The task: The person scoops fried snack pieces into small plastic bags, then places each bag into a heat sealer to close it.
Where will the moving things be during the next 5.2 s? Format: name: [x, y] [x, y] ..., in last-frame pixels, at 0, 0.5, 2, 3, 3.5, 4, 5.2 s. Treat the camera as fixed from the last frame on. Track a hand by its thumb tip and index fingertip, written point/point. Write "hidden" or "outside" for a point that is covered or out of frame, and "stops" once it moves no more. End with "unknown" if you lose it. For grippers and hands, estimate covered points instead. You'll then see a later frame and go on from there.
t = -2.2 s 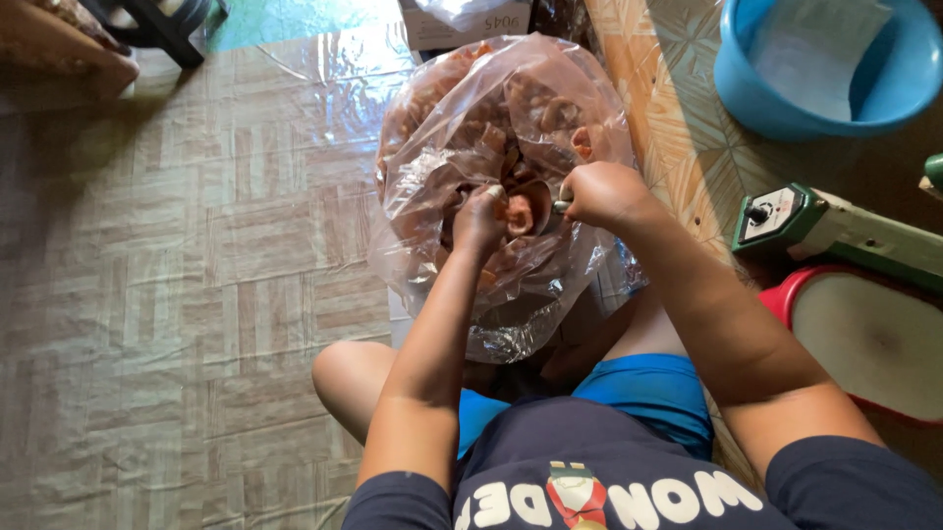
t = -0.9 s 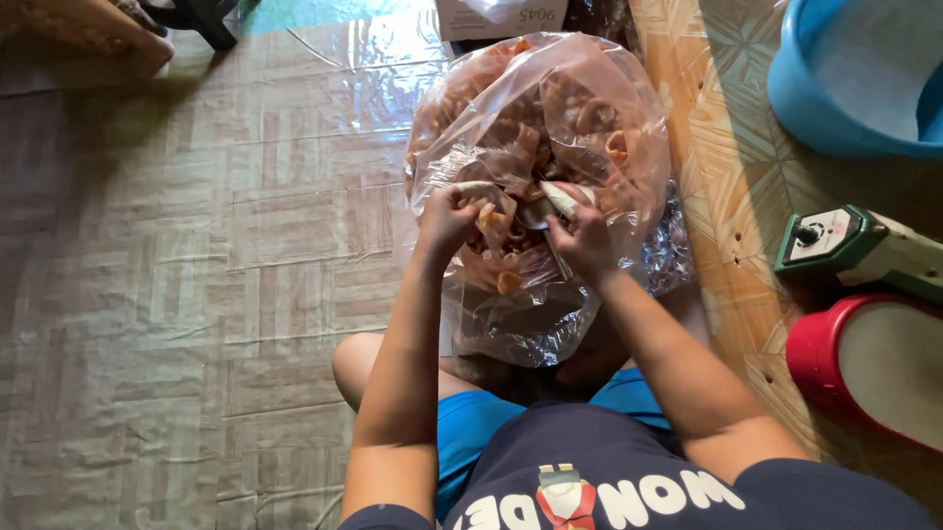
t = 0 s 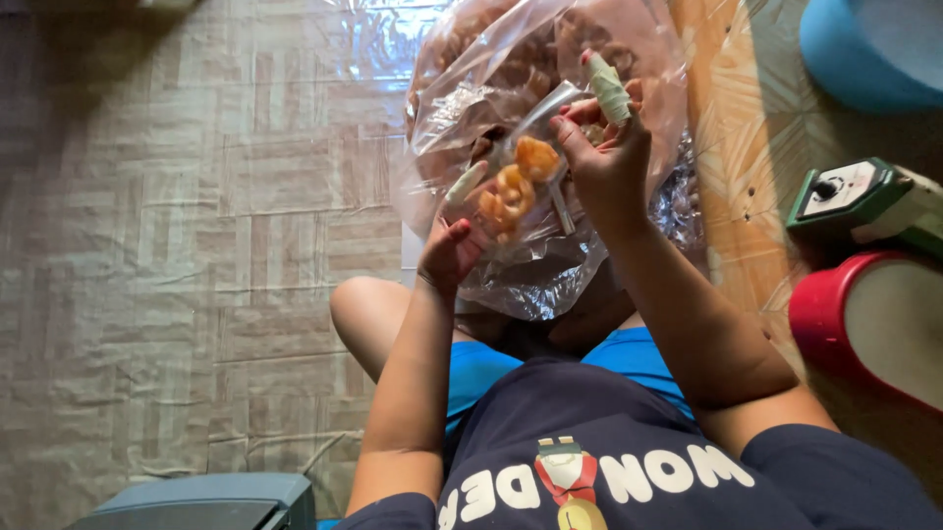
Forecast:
small clear plastic bag: [516, 180] [421, 207] [521, 242] [531, 282] [563, 291] [563, 288] outside
left hand: [475, 224]/[482, 168] [423, 256]/[405, 208] [485, 259]/[496, 226] [461, 224]/[513, 242] [566, 292]/[590, 263] [583, 266]/[590, 243] outside
right hand: [549, 122]/[564, 106] [501, 186]/[519, 176] [564, 239]/[573, 176] [555, 267]/[559, 210] [602, 248]/[595, 230] [609, 254]/[612, 243] outside

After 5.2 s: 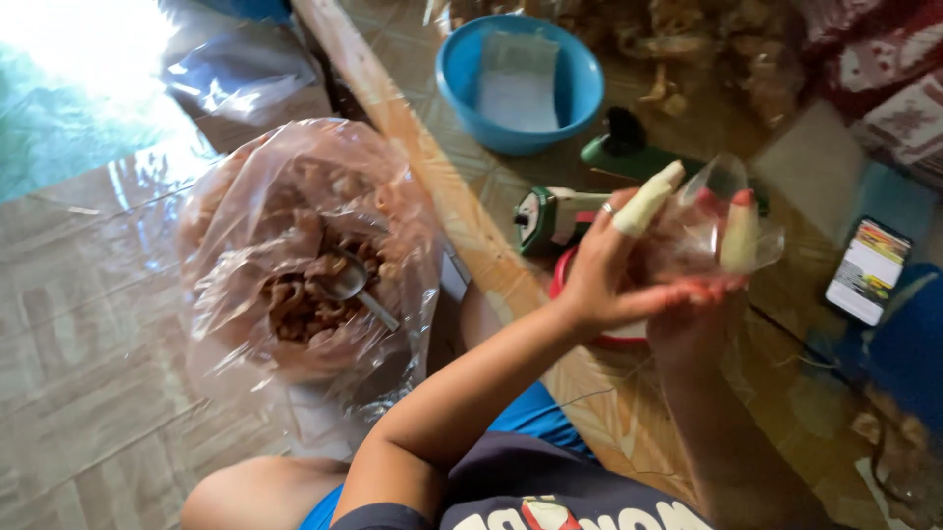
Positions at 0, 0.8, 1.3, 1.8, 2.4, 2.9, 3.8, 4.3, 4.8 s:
small clear plastic bag: [698, 236] [675, 253] [614, 231] [571, 210] [653, 266] [638, 262] stops
green and cream heat sealer: [592, 206] [592, 206] [592, 206] [592, 206] [648, 216] [640, 220] [677, 215] [683, 217] [679, 205]
left hand: [703, 307]/[670, 177] [681, 212]/[697, 166] [542, 190]/[528, 154] [493, 191]/[480, 155] [577, 179]/[565, 179] [604, 161]/[584, 159] [667, 104]/[620, 151] [677, 103]/[628, 158] [676, 94]/[709, 57]
right hand: [677, 283]/[683, 281] [736, 232]/[779, 187] [653, 168]/[635, 131] [564, 128]/[519, 128] [664, 189]/[641, 181] [652, 180]/[640, 177] [705, 279]/[700, 233] [675, 275]/[663, 227] [663, 300]/[657, 244]

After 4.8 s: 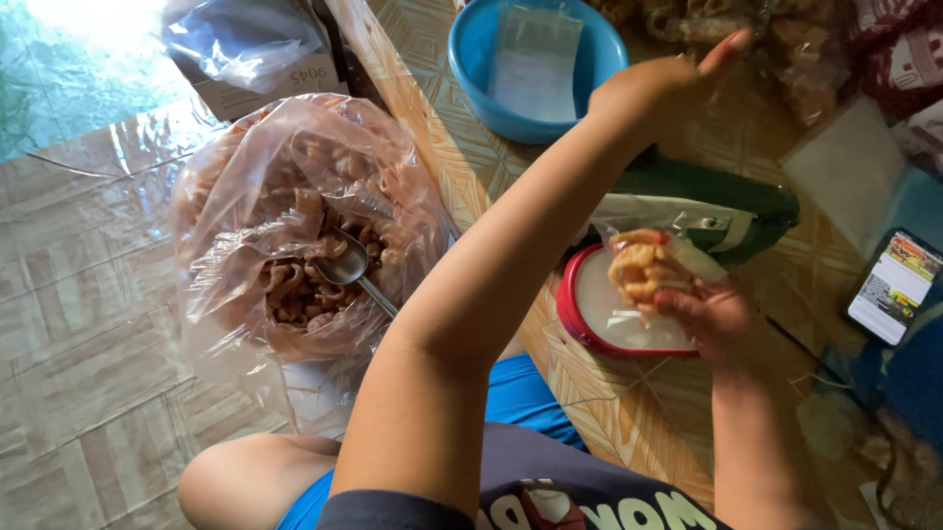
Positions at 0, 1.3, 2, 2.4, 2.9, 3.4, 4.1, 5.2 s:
metal scoop: [343, 259] [343, 259] [343, 259] [326, 253] [310, 247] [308, 253] [315, 277] [302, 292]
small clear plastic bag: hidden [549, 63] [552, 51] [480, 4] [214, 331] [194, 419] [225, 399] [212, 399]
green and cream heat sealer: [685, 209] [514, 215] stops
left hand: [693, 93]/[731, 57] [544, 84]/[547, 45] [558, 51]/[541, 58] outside [182, 294]/[174, 300] [161, 426]/[152, 418] [196, 404]/[169, 375] [196, 406]/[168, 372]
right hand: [661, 306]/[659, 248] [837, 236]/[841, 173] [734, 275]/[715, 213] [586, 311]/[569, 269] [352, 289]/[352, 274] [351, 269]/[351, 265] [351, 267]/[352, 269] [346, 294]/[337, 284]

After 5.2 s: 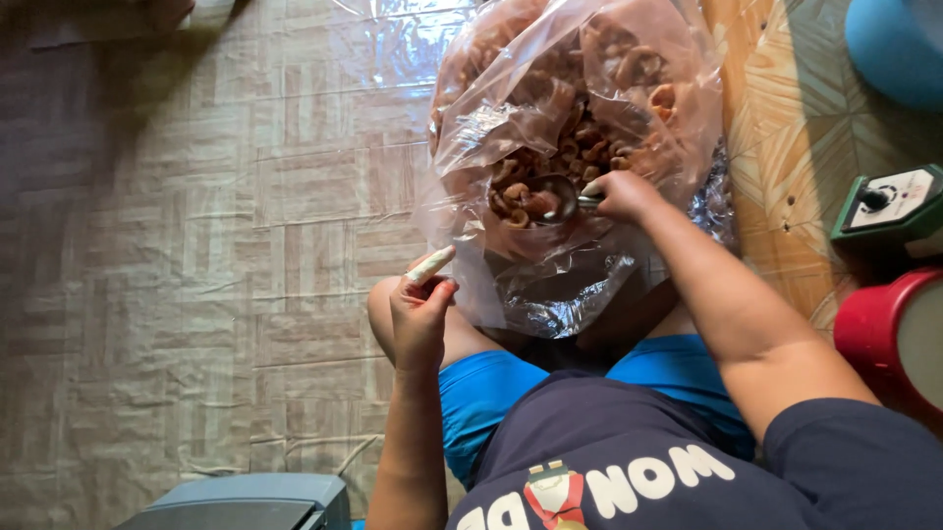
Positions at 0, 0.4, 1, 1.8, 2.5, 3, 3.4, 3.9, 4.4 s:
metal scoop: [553, 200] [540, 208] [516, 194] [609, 199] [621, 200] [626, 190] [610, 149] [634, 161] [671, 178]
small clear plastic bag: [469, 286] [475, 285] [475, 285] [552, 209] [580, 210] [574, 194] [542, 188] [657, 230] outside
left hand: [455, 285]/[446, 249] [465, 282]/[456, 246] [467, 283]/[455, 245] [556, 193]/[559, 158] [579, 192]/[588, 164] [578, 187]/[581, 171] [520, 183]/[505, 186] [632, 158]/[653, 149] outside
right hand: [593, 218]/[586, 203] [578, 230]/[577, 215] [545, 229]/[547, 215] [649, 259]/[653, 229] [673, 232]/[678, 226] [676, 218]/[674, 209] [619, 205]/[632, 197] [677, 209]/[692, 169] outside

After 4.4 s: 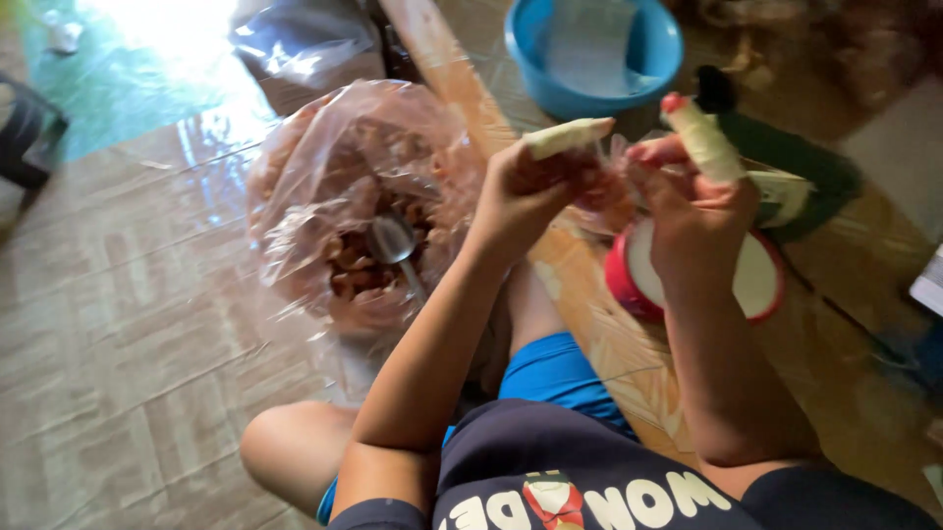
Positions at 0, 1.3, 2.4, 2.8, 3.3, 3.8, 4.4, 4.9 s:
small clear plastic bag: [606, 191] [763, 190] [725, 196] [634, 191] [722, 266] [710, 255] [708, 252] [736, 259]
green and cream heat sealer: [769, 184] [769, 184] [769, 184] [769, 184] [740, 196] [707, 195] [696, 197] [726, 199]
left hand: [585, 182]/[589, 129] [738, 174]/[732, 121] [645, 167]/[634, 117] [543, 167]/[532, 132] [658, 166]/[666, 157] [679, 139]/[688, 139] [726, 91]/[667, 127] [731, 96]/[682, 140]
right hand: [634, 170]/[658, 124] [812, 195]/[834, 151] [794, 166]/[802, 117] [631, 107]/[583, 103] [754, 171]/[733, 159] [752, 160]/[708, 151] [743, 122]/[759, 108] [803, 278]/[784, 225]

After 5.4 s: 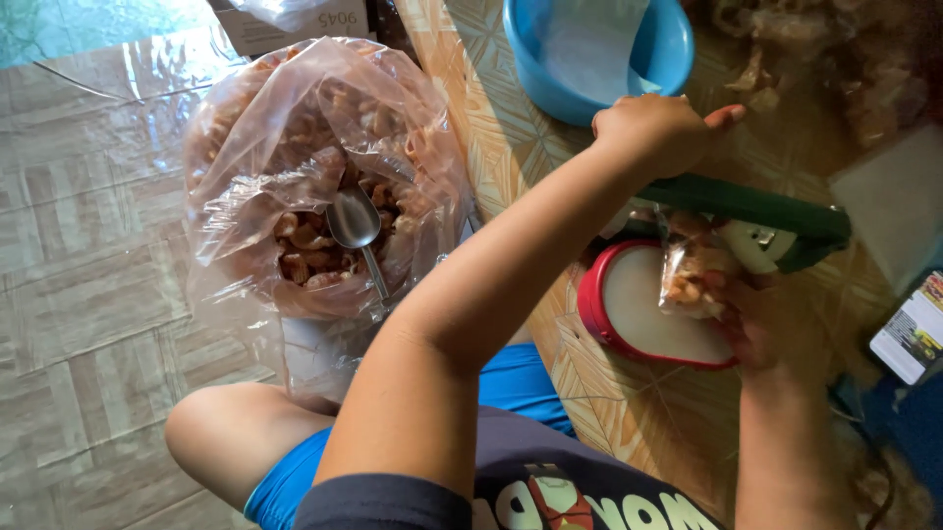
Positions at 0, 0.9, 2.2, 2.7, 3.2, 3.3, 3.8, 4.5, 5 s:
metal scoop: [354, 219] [354, 219] [354, 219] [354, 219] [354, 219] [354, 219] [354, 219] [334, 225] [339, 204]
small clear plastic bag: hidden [583, 57] [451, 251] [348, 234] [317, 276] [320, 268] [328, 318] [255, 364] [266, 361]
small clear plastic bag: hidden hidden [489, 237] [572, 50] [597, 46] [599, 44] [501, 73] stops
green and cream heat sealer: [725, 218] [545, 198] stops
left hand: [744, 110]/[671, 156] [601, 134]/[596, 136] [441, 211]/[438, 160] [306, 239]/[298, 212] [300, 275]/[279, 222] [304, 279]/[282, 219] [317, 321]/[301, 278] [240, 349]/[226, 326] [242, 338]/[241, 332]

